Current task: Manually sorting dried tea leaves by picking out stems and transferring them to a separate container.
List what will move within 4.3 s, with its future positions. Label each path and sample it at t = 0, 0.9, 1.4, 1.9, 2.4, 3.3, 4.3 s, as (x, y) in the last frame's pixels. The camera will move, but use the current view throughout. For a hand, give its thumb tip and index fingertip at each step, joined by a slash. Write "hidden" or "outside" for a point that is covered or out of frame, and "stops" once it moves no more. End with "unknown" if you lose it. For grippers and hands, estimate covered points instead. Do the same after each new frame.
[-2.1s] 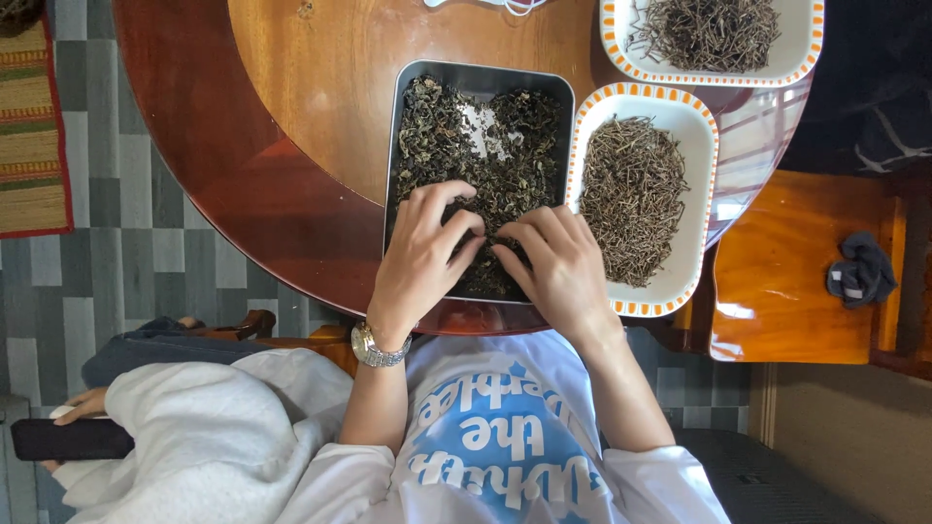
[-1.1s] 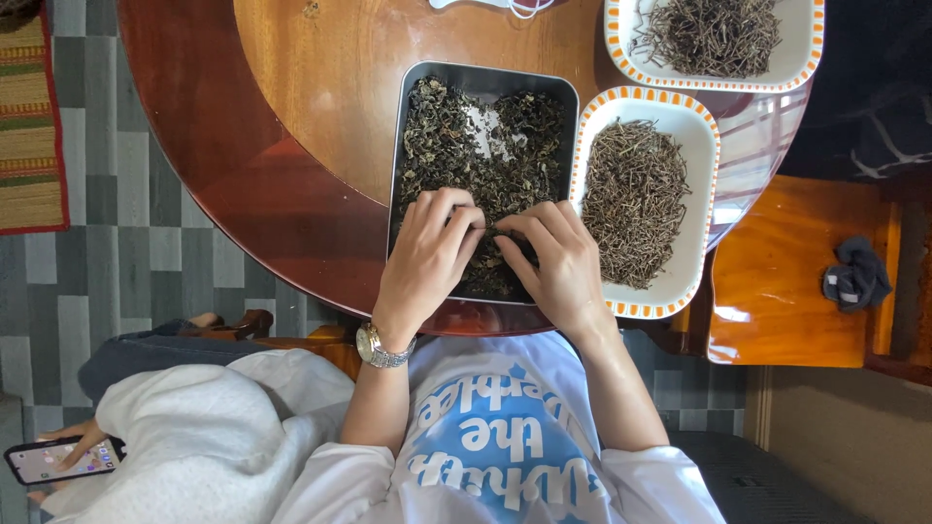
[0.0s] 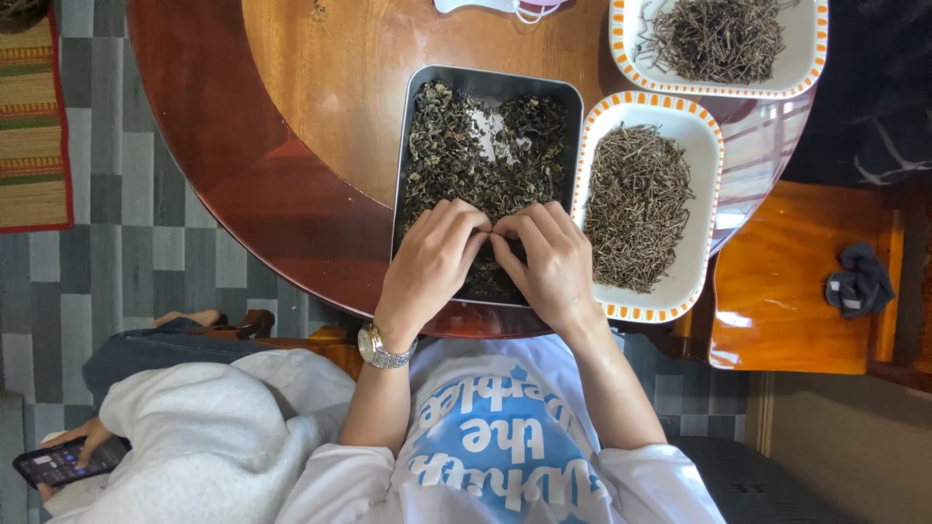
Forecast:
left hand: (485, 235)/(488, 233) (455, 244)/(457, 236) (453, 246)/(444, 246) (448, 247)/(443, 244) (448, 241)/(446, 241) (494, 245)/(501, 238) (492, 247)/(498, 245)
right hand: (498, 229)/(500, 230) (612, 247)/(613, 250) (614, 257)/(611, 261) (581, 258)/(584, 261) (567, 262)/(571, 264) (500, 243)/(498, 241) (507, 241)/(505, 248)

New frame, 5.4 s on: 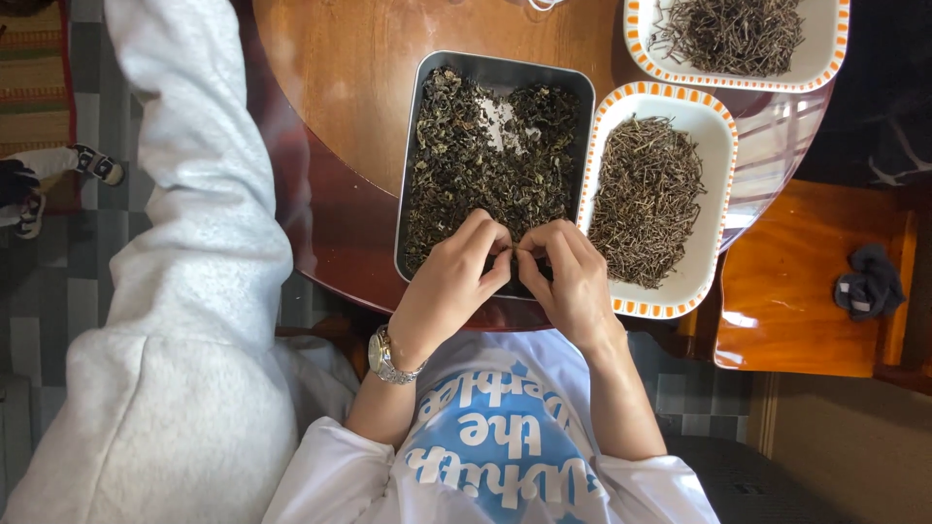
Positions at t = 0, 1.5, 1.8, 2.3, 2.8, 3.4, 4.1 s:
left hand: (508, 252)/(507, 250) (498, 198)/(500, 188) (521, 222)/(529, 210) (512, 230)/(531, 220) (514, 221)/(521, 218) (522, 233)/(524, 234) (493, 238)/(496, 219)
right hand: (522, 247)/(525, 250) (633, 240)/(631, 246) (633, 241)/(632, 246) (628, 243)/(628, 248) (628, 243)/(629, 248) (533, 230)/(536, 229) (646, 244)/(644, 239)

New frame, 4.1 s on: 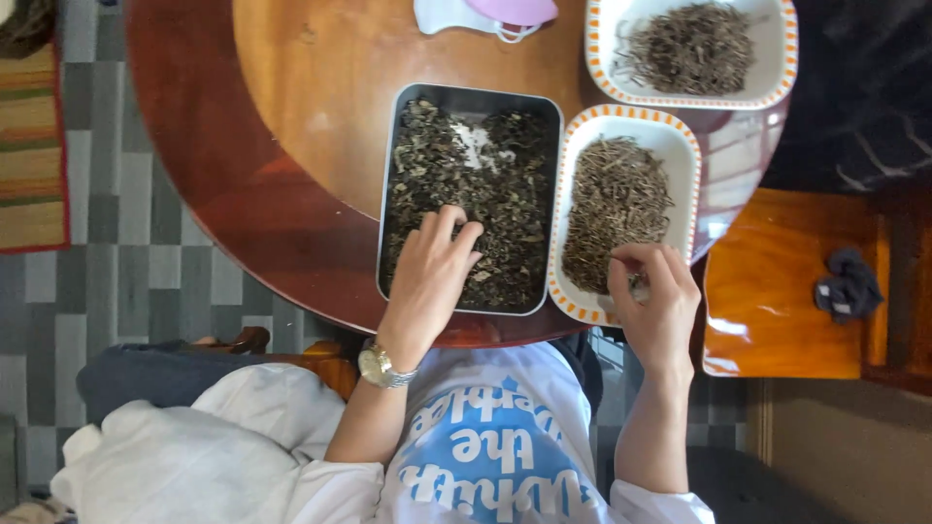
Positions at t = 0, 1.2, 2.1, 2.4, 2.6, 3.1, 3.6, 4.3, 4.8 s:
left hand: (475, 258)/(477, 239) (467, 237)/(463, 231) (462, 234)/(463, 230) (452, 231)/(461, 225) (449, 231)/(459, 222) (474, 239)/(468, 230) (467, 242)/(469, 243) (473, 239)/(475, 227) (514, 221)/(516, 218)
right hand: (620, 258)/(618, 253) (506, 178)/(494, 157) (499, 185)/(490, 146) (484, 232)/(483, 214) (477, 225)/(483, 221) (495, 231)/(499, 233) (516, 243)/(524, 244) (597, 257)/(603, 263) (598, 255)/(602, 263)

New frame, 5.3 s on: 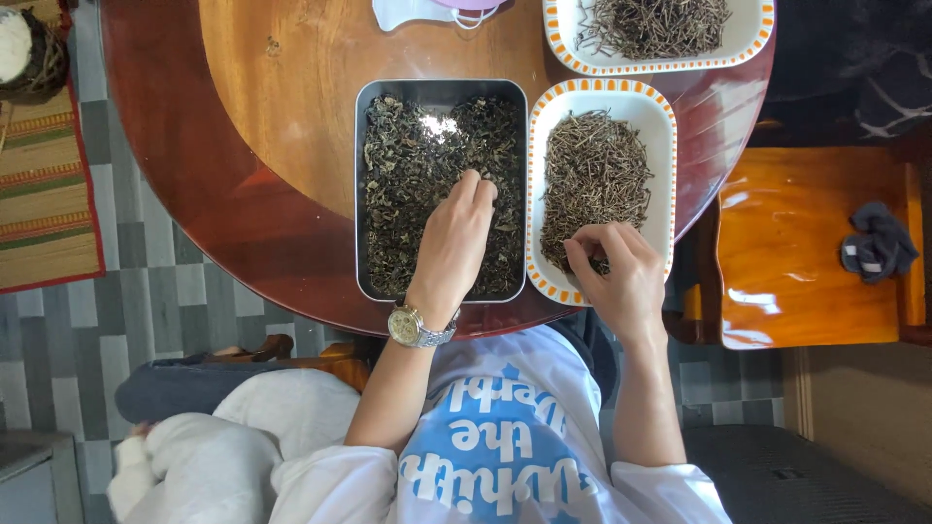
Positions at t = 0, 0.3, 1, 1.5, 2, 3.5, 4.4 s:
thin dried tea stem: hidden hidden (495, 226) (564, 241) hidden hidden hidden
left hand: (488, 207)/(488, 201) (481, 208)/(486, 199) (470, 226)/(475, 234) (555, 241)/(557, 247) (480, 203)/(487, 194) (486, 210)/(482, 202) (483, 184)/(496, 174)

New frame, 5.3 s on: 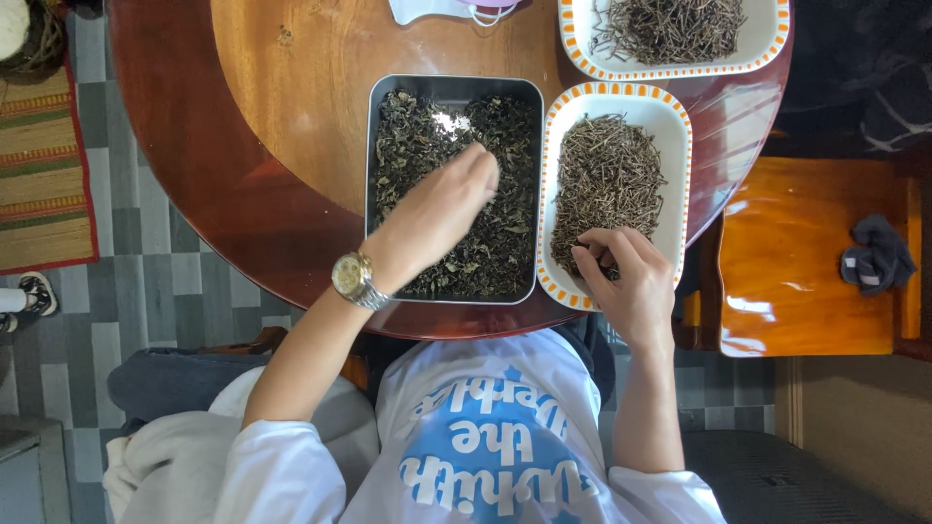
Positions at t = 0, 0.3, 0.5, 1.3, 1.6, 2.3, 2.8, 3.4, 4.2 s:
left hand: (486, 196)/(488, 193) (556, 246)/(564, 244) (562, 235)/(573, 233) (457, 233)/(447, 169) (459, 214)/(458, 179) (455, 175)/(476, 164) (445, 177)/(461, 172) (447, 205)/(455, 204) (473, 246)/(479, 246)

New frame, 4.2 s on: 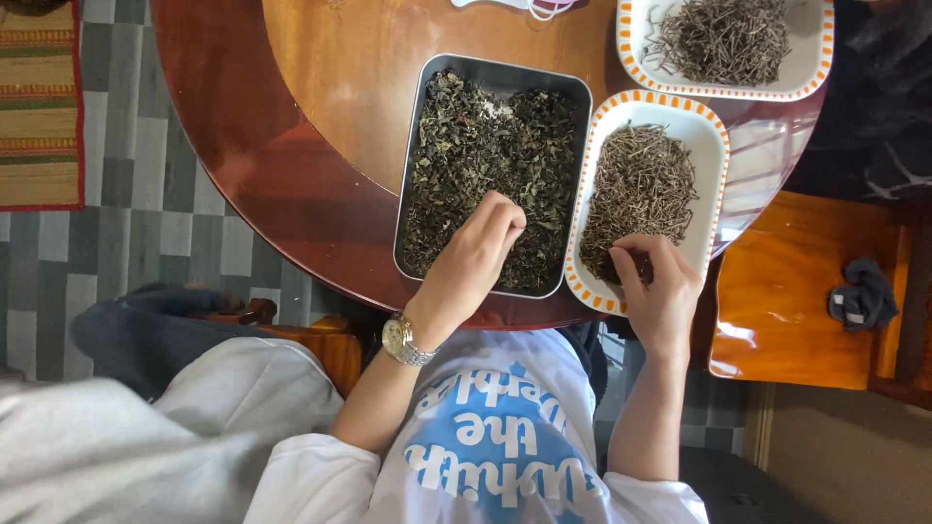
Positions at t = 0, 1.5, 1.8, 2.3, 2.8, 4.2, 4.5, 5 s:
dried tea leaf with stem: hidden hidden hidden hidden hidden (509, 227) (519, 230) (530, 230)
left hand: (513, 232)/(521, 232) (489, 225)/(501, 214) (465, 222)/(461, 208) (483, 203)/(490, 185) (431, 259)/(438, 253) (508, 225)/(499, 239) (514, 229)/(515, 239) (525, 226)/(530, 228)
right hand: (618, 245)/(621, 244) (521, 240)/(525, 234) (544, 219)/(544, 222) (544, 237)/(555, 229) (563, 248)/(566, 242) (534, 223)/(532, 229) (548, 223)/(545, 227) (538, 230)/(534, 231)

